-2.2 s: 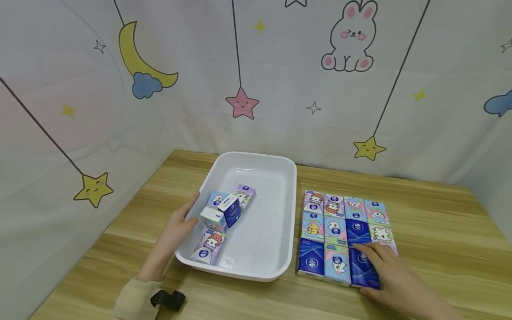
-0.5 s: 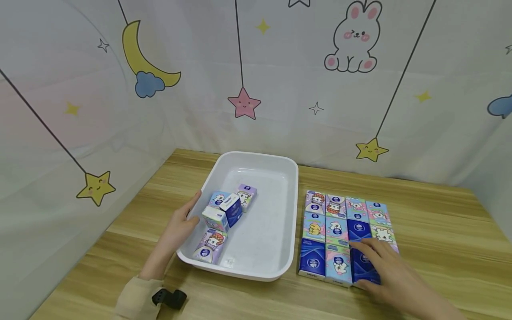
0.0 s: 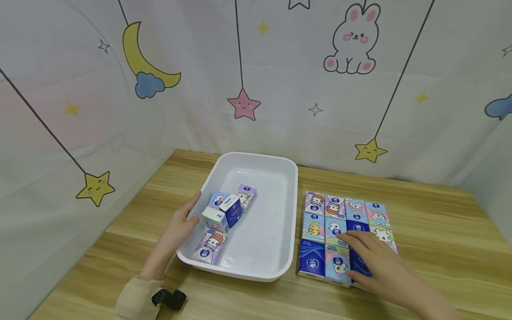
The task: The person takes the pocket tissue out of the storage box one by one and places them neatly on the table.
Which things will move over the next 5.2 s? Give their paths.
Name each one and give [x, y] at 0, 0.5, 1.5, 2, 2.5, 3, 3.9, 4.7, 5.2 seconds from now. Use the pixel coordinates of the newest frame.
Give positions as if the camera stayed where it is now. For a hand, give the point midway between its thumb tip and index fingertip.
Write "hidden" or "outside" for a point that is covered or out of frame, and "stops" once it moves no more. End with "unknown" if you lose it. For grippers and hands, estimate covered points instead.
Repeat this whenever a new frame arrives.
right hand: [334, 252] [318, 244] [287, 227] [269, 223] [257, 221] [249, 215] [233, 204] [226, 202] [225, 204]

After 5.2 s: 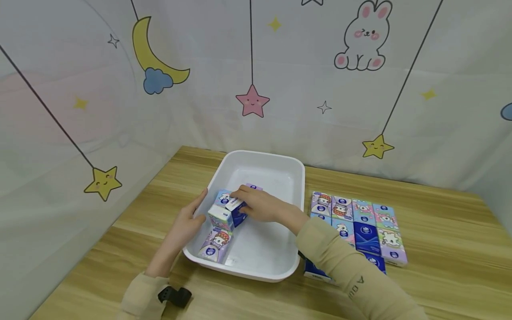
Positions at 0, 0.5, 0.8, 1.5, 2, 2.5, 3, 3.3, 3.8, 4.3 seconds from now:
dark blue tissue pack: [237, 212] [240, 212] [242, 215] [254, 219] [261, 222] [269, 220] [280, 220] [288, 219] [303, 220] [315, 224]
right hand: [231, 202] [235, 206] [238, 209] [250, 216] [256, 218] [265, 217] [277, 217] [285, 215] [302, 212] [315, 215]

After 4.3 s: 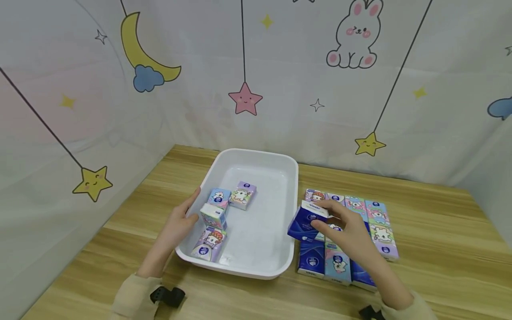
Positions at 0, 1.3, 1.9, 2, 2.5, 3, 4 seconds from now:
dark blue tissue pack: [308, 221] [350, 245] [370, 254] [375, 256] [394, 266] [399, 273] [394, 276]
right hand: [308, 212] [347, 228] [371, 238] [374, 240] [396, 249] [400, 257] [395, 264]

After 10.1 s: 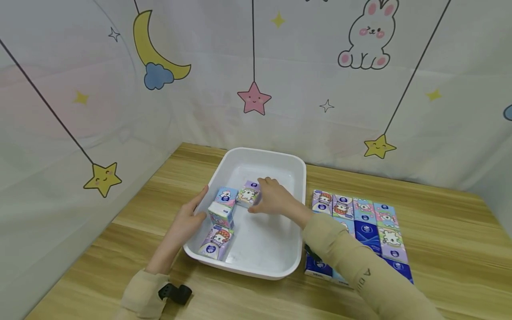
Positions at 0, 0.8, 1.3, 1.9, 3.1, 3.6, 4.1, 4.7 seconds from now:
purple tissue pack with white cartoon animal: [250, 194] [249, 195] [249, 195] [250, 196] [268, 206] [277, 217] [288, 230] [303, 256]
right hand: [250, 194] [248, 193] [248, 194] [248, 195] [266, 206] [275, 216] [285, 229] [298, 254]

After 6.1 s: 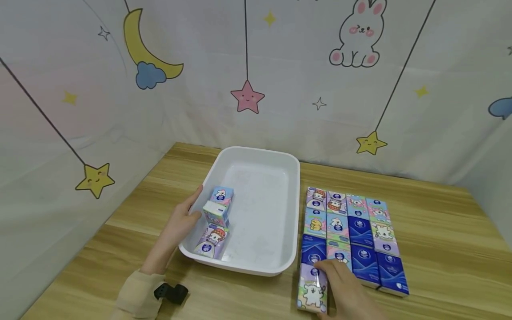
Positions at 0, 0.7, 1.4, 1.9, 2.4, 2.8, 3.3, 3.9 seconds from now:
right hand: [306, 287] [304, 289] [304, 292] [305, 293] [302, 282] [291, 266] [273, 246] [243, 237]

